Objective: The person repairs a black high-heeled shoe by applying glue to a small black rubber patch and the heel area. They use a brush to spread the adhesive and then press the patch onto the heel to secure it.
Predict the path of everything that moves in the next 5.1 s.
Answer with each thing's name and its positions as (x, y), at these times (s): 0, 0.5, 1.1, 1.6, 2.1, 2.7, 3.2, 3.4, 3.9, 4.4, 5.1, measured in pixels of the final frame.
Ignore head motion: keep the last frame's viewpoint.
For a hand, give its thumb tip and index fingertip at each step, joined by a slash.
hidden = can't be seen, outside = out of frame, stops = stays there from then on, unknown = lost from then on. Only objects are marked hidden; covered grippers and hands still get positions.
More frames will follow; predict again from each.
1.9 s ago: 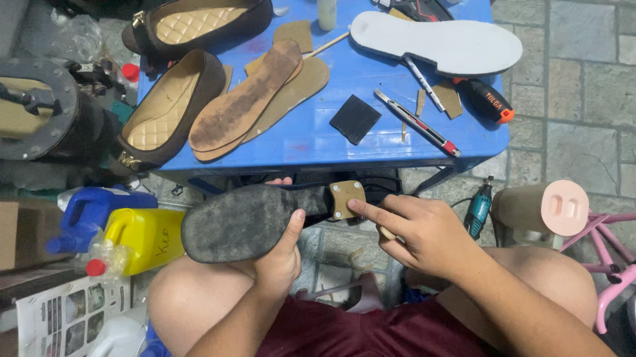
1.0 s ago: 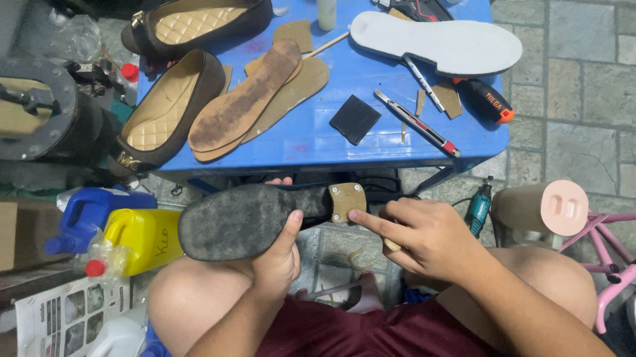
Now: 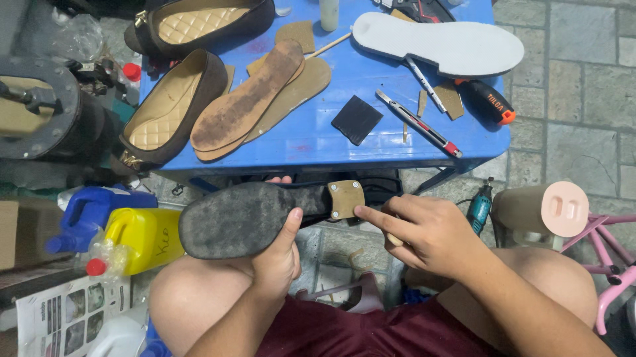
black high-heeled shoe: (264, 216) (273, 214) (272, 217) (273, 215) (250, 206) (252, 202) (289, 208) (292, 208) (289, 206) (292, 205) (274, 194)
small wooden-handled brush: (394, 239) (416, 195) (424, 185) (415, 181) (390, 86) (361, 69) stops
left hand: (300, 213)/(274, 183) (307, 213)/(283, 184) (305, 215)/(279, 185) (306, 213)/(281, 183) (280, 207)/(253, 181) (272, 203)/(261, 186) (317, 213)/(299, 193) (320, 215)/(304, 194) (316, 214)/(302, 195) (319, 214)/(305, 196) (288, 191)/(284, 177)
right hand: (389, 236)/(357, 207) (440, 192)/(436, 182) (446, 180)/(442, 175) (438, 177)/(431, 171) (402, 89)/(415, 84) (365, 192)/(363, 147) (370, 220)/(370, 178) (373, 220)/(374, 179) (370, 222)/(366, 201) (372, 223)/(368, 205) (378, 219)/(394, 171)

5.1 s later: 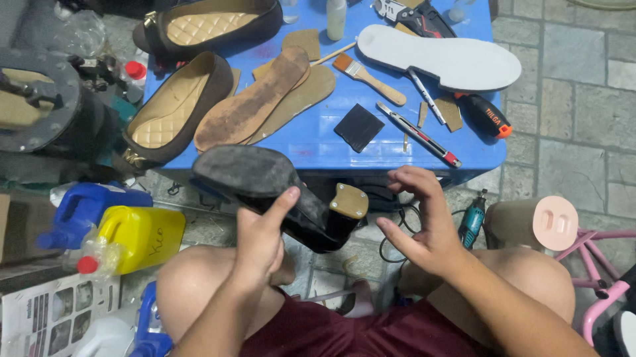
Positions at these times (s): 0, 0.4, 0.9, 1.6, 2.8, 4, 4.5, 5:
black high-heeled shoe: (280, 194) (245, 109) (262, 91) (275, 97) (277, 94) (289, 92) stops
small wooden-handled brush: (369, 80) (369, 80) (369, 80) (369, 80) (369, 80) (369, 80) (349, 89) outside
left hand: (294, 192)/(290, 179) (243, 93)/(239, 73) (256, 69)/(255, 73) (286, 81)/(253, 76) (290, 94)/(262, 82) (291, 114)/(285, 112) (378, 299)/(373, 267) (374, 299)/(375, 281)
right hand: (382, 222)/(399, 176) (378, 216)/(389, 210) (382, 228)/(388, 218) (383, 242)/(387, 230) (388, 257)/(392, 235) (497, 227)/(503, 213) (360, 105)/(357, 98) (529, 18)/(531, 15)

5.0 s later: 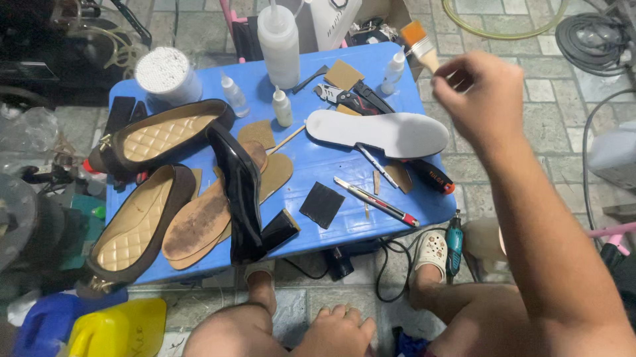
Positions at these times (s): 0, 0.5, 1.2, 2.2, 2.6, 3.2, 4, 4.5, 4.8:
small wooden-handled brush: (430, 60) (411, 73) (397, 75) stops
left hand: (363, 351)/(362, 330) (362, 336)/(358, 323) (370, 352)/(369, 314) (361, 329)/(358, 312) outside outside (285, 335)/(292, 315) (253, 191)/(230, 202) (243, 188)/(246, 199)
right hand: (441, 82)/(442, 79) (417, 81)/(421, 74) (399, 117)/(408, 111) (409, 158)/(419, 149) (378, 248)/(385, 240) (400, 227)/(411, 229) (402, 225)/(408, 224) (383, 242)/(391, 239) (339, 280)/(324, 253)

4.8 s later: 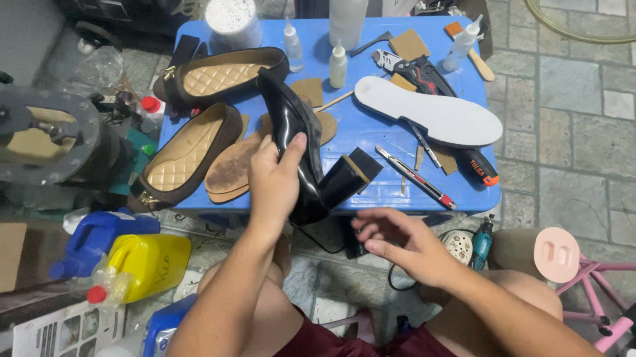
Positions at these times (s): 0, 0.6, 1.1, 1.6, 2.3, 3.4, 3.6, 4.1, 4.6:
black high-heeled shoe: (303, 149) (340, 174) (342, 177) (346, 174) (344, 183) (331, 175) (327, 168) (319, 179) (319, 183)
left hand: (301, 138)/(300, 151) (377, 209)/(367, 188) (384, 212)/(372, 190) (377, 203)/(368, 194) (355, 181)/(349, 160) (340, 172)/(331, 151) (348, 180)/(328, 148) (358, 221)/(342, 184) (356, 219)/(346, 156)
right hand: (372, 246)/(361, 219) (408, 225)/(389, 191) (410, 217)/(389, 192) (416, 209)/(393, 189) (411, 214)/(389, 193) (414, 204)/(389, 204) (411, 204)/(388, 204) (409, 212)/(403, 175) (412, 214)/(419, 164)

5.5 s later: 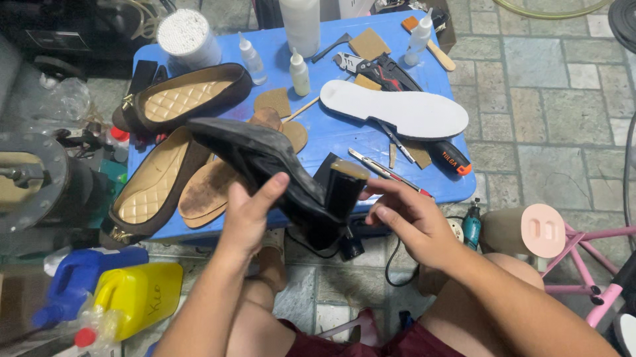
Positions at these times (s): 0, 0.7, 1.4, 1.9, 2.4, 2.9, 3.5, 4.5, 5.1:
black high-heeled shoe: (278, 178) (232, 164) (235, 163) (233, 167) (233, 167) (233, 167) (232, 150) (369, 197) (425, 139)
black square rubber patch: (325, 169) (325, 169) (325, 169) (325, 169) (337, 173) (336, 175) (330, 180) stops
left hand: (281, 178)/(282, 165) (233, 171)/(237, 171) (243, 174)/(228, 168) (219, 158)/(195, 143) (349, 198)/(320, 146) (342, 192)/(316, 142) (251, 163)/(205, 146) (310, 216)/(306, 195) (333, 165)/(336, 133)
right hand: (383, 214)/(369, 186) (371, 222)/(371, 205) (399, 250)/(392, 234) (425, 261)/(411, 238) (430, 263)/(417, 240) (435, 265)/(422, 242) (417, 258)/(406, 238) (426, 235)/(428, 155) (503, 202)/(503, 145)

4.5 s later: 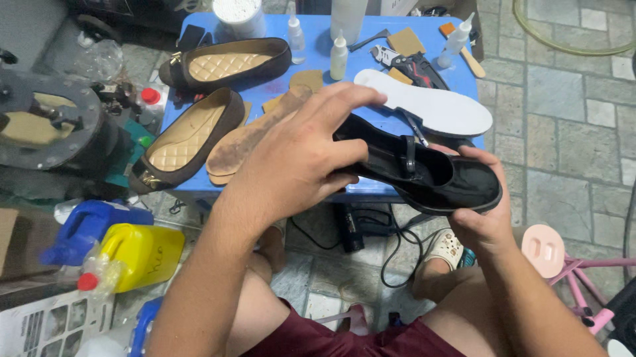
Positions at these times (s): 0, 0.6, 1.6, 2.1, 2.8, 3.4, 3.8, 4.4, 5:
black high-heeled shoe: (412, 169) (468, 126) (469, 123) (460, 125) (449, 124) stops
black square rubber patch: (373, 154) (373, 154) (368, 154) (369, 154) (366, 146) (355, 163) (358, 159) stops
left hand: (355, 179)/(358, 155) (376, 142)/(382, 113) (356, 180)/(370, 116) (365, 175)/(374, 126) (371, 165)/(372, 131) (350, 184)/(357, 141) (380, 182)/(367, 134) (386, 166)/(363, 139) (381, 164)/(362, 139)
right hand: (457, 216)/(465, 146) (534, 196)/(538, 147) (527, 186)/(538, 140) (516, 182)/(530, 133) (515, 171)/(512, 133) (518, 169)/(509, 137) (547, 159)/(503, 139) (529, 165)/(501, 136) (534, 176)/(519, 146)

